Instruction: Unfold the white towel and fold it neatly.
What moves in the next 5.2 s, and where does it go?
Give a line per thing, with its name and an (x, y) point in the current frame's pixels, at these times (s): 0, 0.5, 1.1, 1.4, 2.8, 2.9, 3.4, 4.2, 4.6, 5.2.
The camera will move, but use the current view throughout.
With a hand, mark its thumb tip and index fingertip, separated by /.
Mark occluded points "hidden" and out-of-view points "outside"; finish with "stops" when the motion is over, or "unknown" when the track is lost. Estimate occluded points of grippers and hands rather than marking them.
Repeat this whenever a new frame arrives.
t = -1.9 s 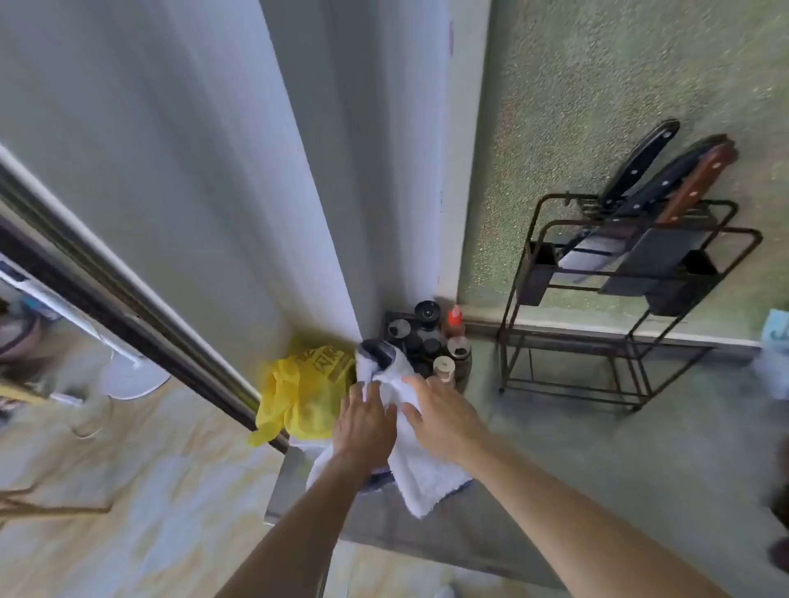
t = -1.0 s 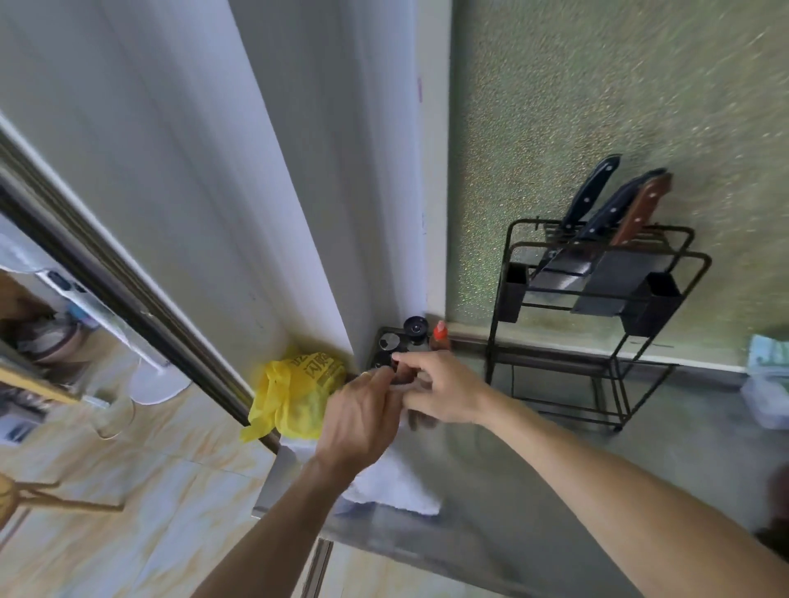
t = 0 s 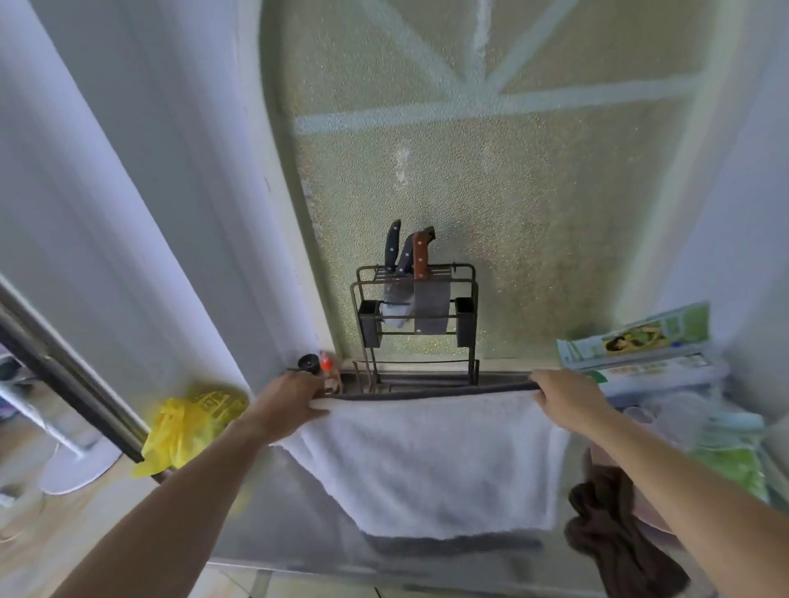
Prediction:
white towel with gray backing: (434, 459) (404, 443) (397, 515) (400, 499) (416, 482) (420, 477) (420, 472) (408, 471) (370, 452) (362, 464)
left hand: (329, 407)/(321, 397) (283, 463)/(298, 447) (288, 526)/(294, 519) (305, 472)/(303, 474) (401, 477)/(411, 462) (405, 477)/(414, 459) (409, 478)/(412, 451) (432, 479)/(434, 453) (322, 441)/(338, 443) (335, 450)/(335, 432)
right hand: (535, 387)/(536, 391) (547, 470)/(531, 443) (544, 570)/(533, 555) (514, 486)/(513, 473) (450, 446)/(454, 445) (456, 443)/(460, 441) (430, 464)/(438, 437) (496, 473)/(511, 459) (343, 468)/(342, 443) (384, 486)/(388, 469)

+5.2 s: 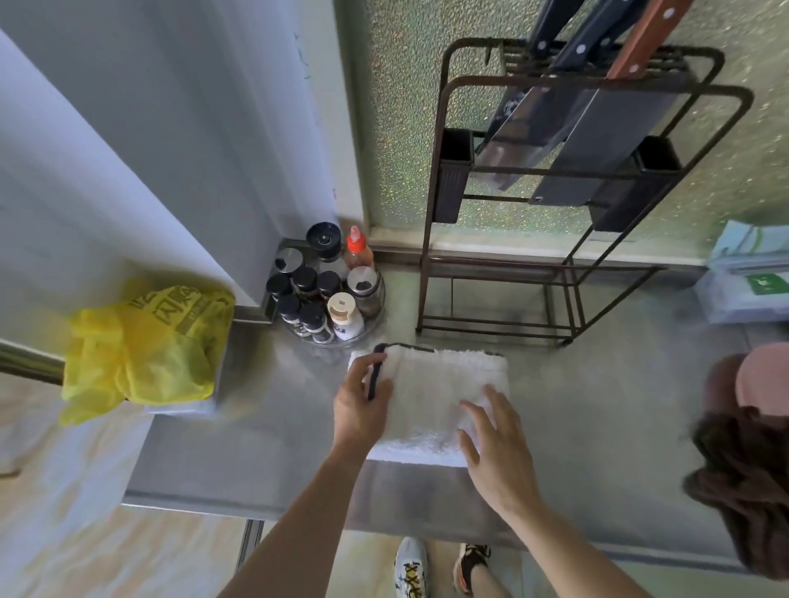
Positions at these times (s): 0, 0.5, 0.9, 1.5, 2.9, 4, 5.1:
white towel with gray backing: (429, 406) (421, 409) (416, 408) (427, 414) (427, 416) (436, 423) (676, 340)
left hand: (387, 386)/(386, 360) (400, 399)/(408, 369) (405, 400)/(403, 363) (401, 425)/(390, 386) (409, 401)/(410, 363) (418, 402)/(410, 362) (646, 361)/(650, 334)
right hand: (462, 435)/(464, 409) (438, 409)/(445, 374) (428, 410)/(441, 367) (477, 428)/(500, 403) (409, 434)/(435, 382) (442, 450)/(468, 434) (704, 328)/(693, 303)

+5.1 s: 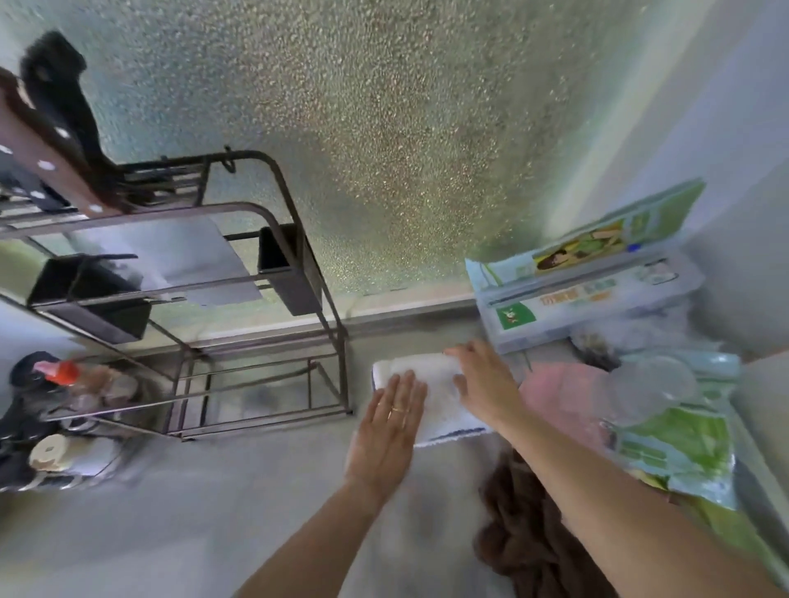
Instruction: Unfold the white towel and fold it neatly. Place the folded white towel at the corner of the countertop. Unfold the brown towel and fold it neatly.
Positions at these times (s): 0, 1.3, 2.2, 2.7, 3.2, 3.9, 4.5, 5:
white towel with gray backing: (434, 397) (412, 355) stops
brown towel: (536, 530) (536, 530) (457, 565) outside outside outside (252, 587) (257, 584)
left hand: (394, 433)/(411, 395) (459, 458)/(456, 431) (399, 561)/(407, 538) outside outside outside (118, 591)/(128, 586) (141, 577)/(151, 568)
right hand: (458, 378)/(447, 352) (489, 449)/(485, 415) (441, 534)/(433, 507) outside outside outside (310, 537)/(309, 527) (321, 529)/(319, 518)

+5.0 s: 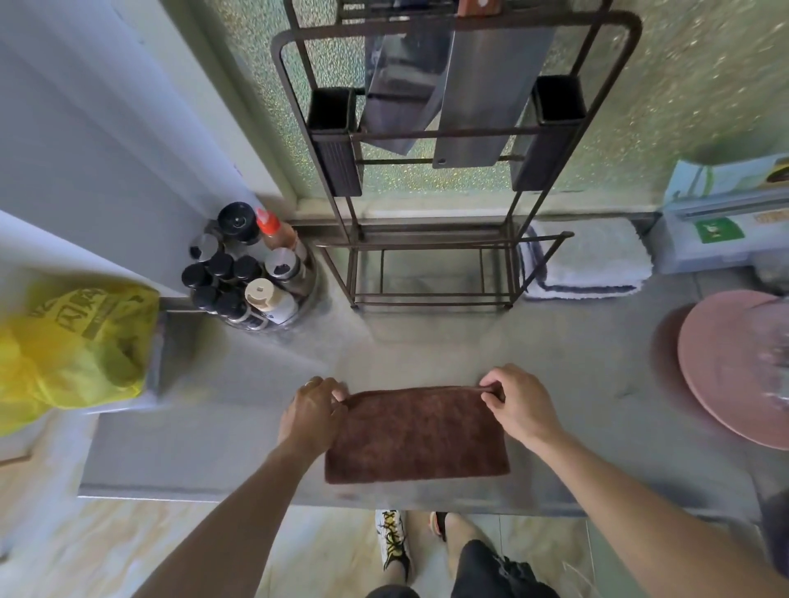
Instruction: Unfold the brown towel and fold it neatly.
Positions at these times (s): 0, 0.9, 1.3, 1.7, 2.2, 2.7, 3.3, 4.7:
brown towel: (417, 434) (425, 417) (434, 363) (432, 408) (385, 405) (380, 414) (387, 404) (388, 424)
left hand: (337, 408)/(344, 402) (345, 385)/(353, 377) (343, 404)/(343, 399) (363, 464)/(362, 454) (345, 404)/(354, 419) (351, 400)/(347, 383) (350, 392)/(343, 373) (356, 415)/(362, 394)
right hand: (487, 399)/(485, 389) (509, 389)/(501, 380) (539, 402)/(531, 393) (509, 426)/(514, 431) (355, 446)/(356, 429) (411, 387)/(417, 359) (421, 357)/(424, 344) (418, 414)/(418, 386)

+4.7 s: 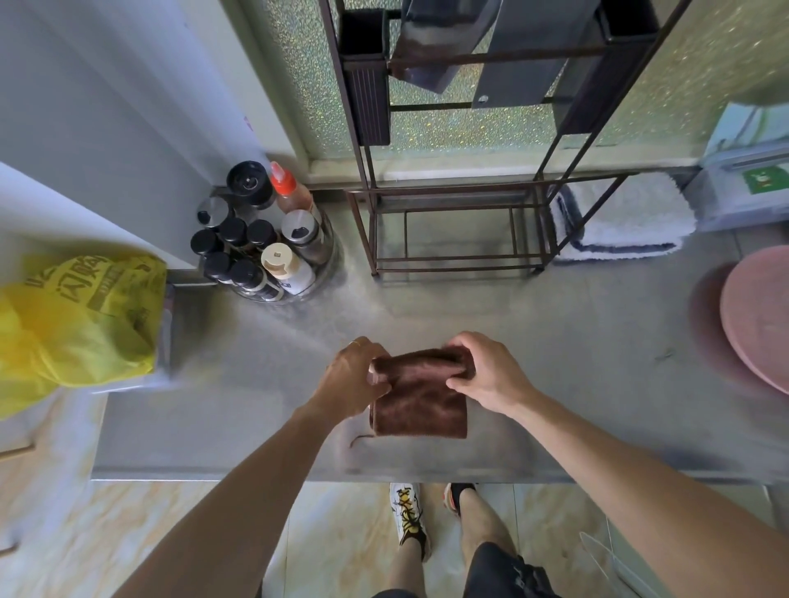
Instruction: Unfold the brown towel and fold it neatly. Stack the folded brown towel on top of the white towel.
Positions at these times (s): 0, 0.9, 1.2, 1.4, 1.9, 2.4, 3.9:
brown towel: (419, 393) (419, 427) (430, 428) (431, 427) (427, 432) (585, 379) (632, 199)
left hand: (384, 386)/(389, 364) (379, 424)/(384, 427) (407, 442)/(423, 407) (418, 457)/(423, 410) (394, 431)/(398, 390) (547, 374)/(549, 351) (638, 220)/(630, 179)
right hand: (450, 383)/(449, 353) (473, 426)/(454, 428) (461, 447)/(451, 429) (458, 476)/(451, 424) (452, 442)/(457, 405) (613, 389)/(615, 370) (636, 217)/(640, 183)

